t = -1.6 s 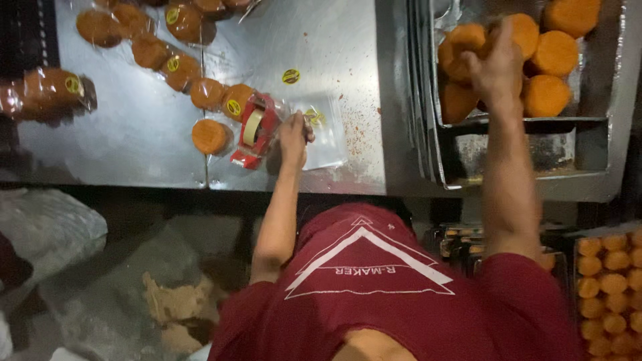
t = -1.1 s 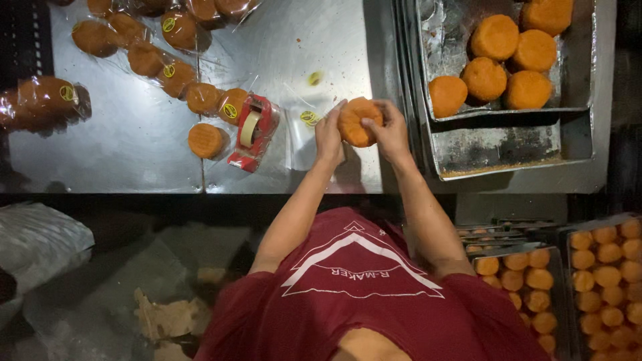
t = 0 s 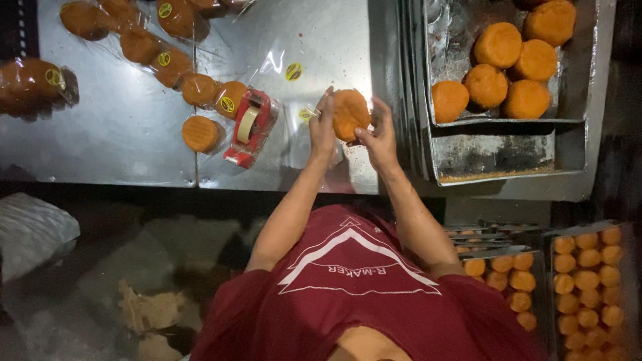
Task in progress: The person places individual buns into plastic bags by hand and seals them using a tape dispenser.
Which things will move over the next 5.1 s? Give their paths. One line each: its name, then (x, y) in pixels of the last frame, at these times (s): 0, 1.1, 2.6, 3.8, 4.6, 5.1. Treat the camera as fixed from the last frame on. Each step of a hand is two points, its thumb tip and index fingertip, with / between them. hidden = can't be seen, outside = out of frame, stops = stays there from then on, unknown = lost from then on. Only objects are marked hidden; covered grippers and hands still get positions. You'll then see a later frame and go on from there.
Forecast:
round orange bun: (349, 114) (349, 113) (230, 25) stops
round orange bun: (448, 100) (448, 100) (407, 107) (359, 100) hidden hidden
clear plastic bag with yellow label: (299, 82) (329, 92) (228, 24) stops
clear plastic bag with yellow label: hidden hidden (293, 90) (354, 98) hidden hidden
clear plastic bag with yellow label: hidden hidden hidden hidden (267, 105) (271, 86)
left hand: (332, 101)/(335, 93) (352, 117)/(352, 114) (320, 108)/(325, 106) (352, 136)/(339, 120) (283, 132)/(285, 127) (302, 107)/(306, 108)
right hand: (358, 128)/(372, 98) (361, 123)/(361, 104) (407, 116)/(418, 88) (385, 104)/(379, 91) unknown

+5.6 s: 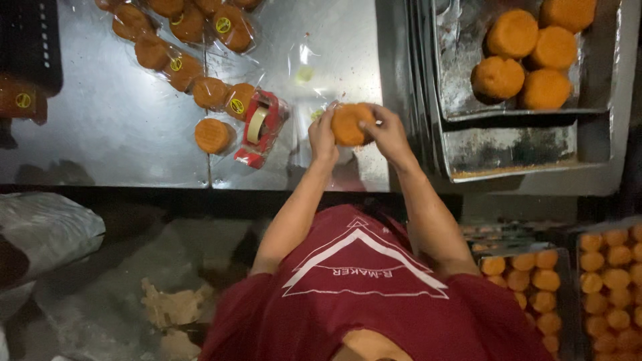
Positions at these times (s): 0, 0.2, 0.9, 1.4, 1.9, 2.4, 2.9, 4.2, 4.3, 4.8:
round orange bun: (513, 34) (513, 34) (513, 34) (513, 34) (479, 37) (362, 120) (374, 112) (368, 116) (331, 74) hidden
round orange bun: (498, 78) (498, 78) (498, 78) (498, 78) (498, 78) (498, 78) (498, 78) (498, 78) (498, 78) (468, 92)
clear plastic bag with yellow label: (307, 82) (312, 88) (357, 121) hidden hidden hidden hidden hidden hidden hidden
clear plastic bag with yellow label: hidden hidden hidden hidden (262, 99) (309, 88) (318, 89) (366, 118) (329, 75) hidden
left hand: (327, 106)/(336, 101) (343, 109)/(343, 107) (320, 131)/(300, 123) (288, 133)/(285, 127) (290, 109)/(290, 106) (330, 102)/(342, 101) (352, 111)/(349, 105) (300, 139)/(281, 130) (292, 138)/(281, 132) (284, 114)/(292, 116)
right hand: (364, 117)/(369, 99) (367, 110)/(376, 95) (372, 98)/(368, 92) (485, 26)/(507, 1) (473, 55)/(493, 24) (368, 115)/(376, 94) (379, 111)/(391, 93) (363, 106)/(361, 99) (354, 102)/(350, 83) (470, 97)/(488, 71)

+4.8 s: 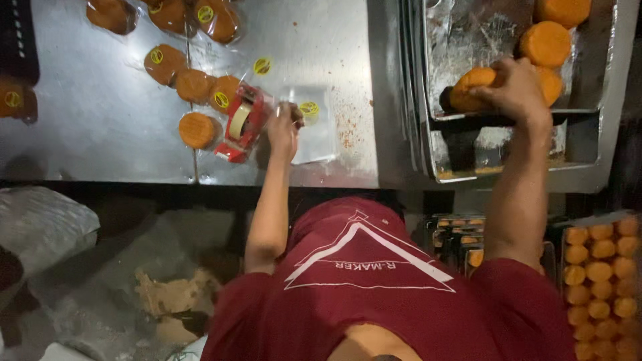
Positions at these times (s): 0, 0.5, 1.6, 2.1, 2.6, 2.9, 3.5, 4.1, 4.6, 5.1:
round orange bun: (473, 89) (367, 112) (374, 125) hidden hidden hidden hidden hidden hidden hidden
round orange bun: hidden hidden hidden hidden (463, 38) (417, 83) (361, 99) (327, 42) hidden hidden
round orange bun: (563, 9) (563, 9) (563, 9) (563, 9) (563, 9) (563, 9) (563, 9) (563, 9) (550, 17) (384, 90)
clear plastic bag with yellow label: (266, 78) (317, 78) (367, 128) hidden hidden hidden hidden hidden hidden hidden
clear plastic bag with yellow label: hidden hidden hidden (271, 110) (295, 82) (302, 72) (342, 77) (325, 40) hidden hidden
clear plastic bag with yellow label: hidden hidden hidden hidden hidden hidden hidden hidden (288, 105) (319, 50)
left hand: (286, 109)/(294, 111) (334, 99)/(342, 94) (314, 134)/(296, 123) (271, 132)/(274, 134) (305, 107)/(313, 109) (329, 89)/(339, 86) (366, 102)/(365, 97) (298, 126)/(295, 124) (283, 129)/(291, 132) (338, 78)/(349, 72)
right hand: (473, 94)/(492, 69) (373, 110)/(381, 90) (381, 104)/(376, 95) outside (469, 36)/(489, 16) (416, 84)/(438, 56) (374, 109)/(381, 87) (365, 67)/(361, 44) (548, 15)/outside (392, 84)/(403, 60)

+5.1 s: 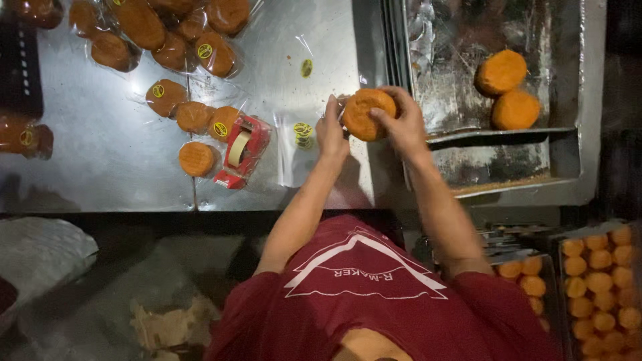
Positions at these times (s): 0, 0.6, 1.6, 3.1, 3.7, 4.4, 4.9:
round orange bun: (368, 114) (357, 110) (319, 71) hidden hidden hidden hidden
round orange bun: (516, 109) (516, 109) (516, 109) (365, 139) (353, 128) hidden hidden
round orange bun: (501, 72) (501, 72) (501, 72) (501, 72) (501, 72) (462, 121) (451, 106)
clear plastic bag with yellow label: (310, 76) (314, 98) (322, 70) hidden hidden hidden hidden
clear plastic bag with yellow label: hidden hidden hidden (323, 101) (347, 113) hidden hidden
clear plastic bag with yellow label: hidden hidden hidden hidden hidden (269, 115) (295, 81)
left hand: (328, 101)/(339, 95) (347, 118)/(348, 115) (290, 153)/(283, 151) (345, 129)/(347, 122) (319, 143)/(300, 134) (276, 146)/(281, 148) (316, 116)/(320, 114)
right hand: (377, 107)/(387, 85) (365, 118)/(380, 99) (325, 90)/(325, 70) (370, 136)/(379, 115) (377, 116)/(366, 105) (461, 97)/(471, 88) (442, 112)/(457, 86)

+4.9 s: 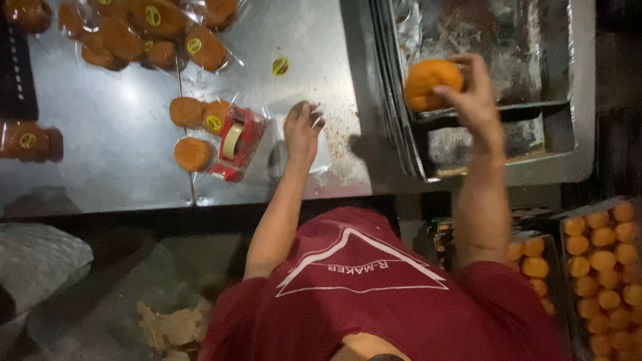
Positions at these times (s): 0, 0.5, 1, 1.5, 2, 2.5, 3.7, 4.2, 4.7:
round orange bun: (433, 85) (357, 112) (341, 103) (347, 115) (217, 8) (217, 8) hidden hidden hidden
round orange bun: hidden hidden hidden hidden outside (434, 23) (339, 104) (330, 107) hidden
clear plastic bag with yellow label: (284, 76) (308, 94) (339, 101) (348, 115) (215, 7) (215, 7) hidden hidden hidden
clear plastic bag with yellow label: hidden hidden hidden hidden (247, 133) (279, 82) (307, 85) (323, 107) hidden
left hand: (306, 109)/(309, 107) (336, 115)/(339, 112) (348, 127)/(338, 121) (294, 153)/(280, 148) (259, 154)/(267, 157) (291, 107)/(300, 110) (341, 103)/(342, 98) (304, 137)/(286, 132) (262, 140)/(264, 141)
right hand: (429, 94)/(444, 67) (360, 114)/(368, 99) (366, 106)/(355, 92) (329, 92)/(326, 90) outside (436, 15)/outside (351, 113)/(352, 93) (352, 101)/(344, 91) (335, 138)/(332, 120)

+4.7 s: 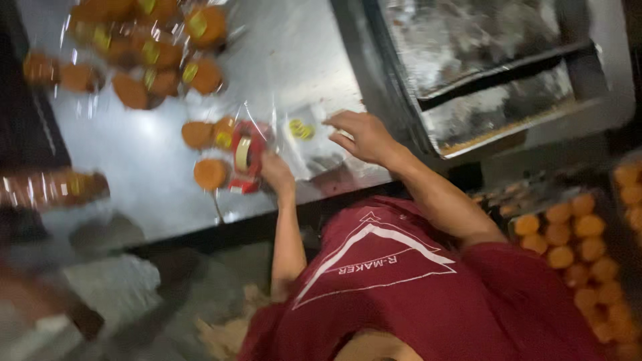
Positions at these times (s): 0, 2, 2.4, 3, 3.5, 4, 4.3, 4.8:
round orange bun: hidden hidden hidden hidden outside (438, 46) (408, 71) (411, 22)
clear plastic bag with yellow label: (246, 130) (339, 162) (353, 137) (456, 94) (430, 50) (295, 159) (293, 207) (247, 174)
left hand: (272, 151)/(275, 151) (347, 197)/(348, 196) (358, 170)/(359, 170) (458, 133)/(456, 132) (456, 84)/(457, 80) (336, 151)/(335, 146) (325, 195)/(325, 190) (291, 166)/(292, 163)

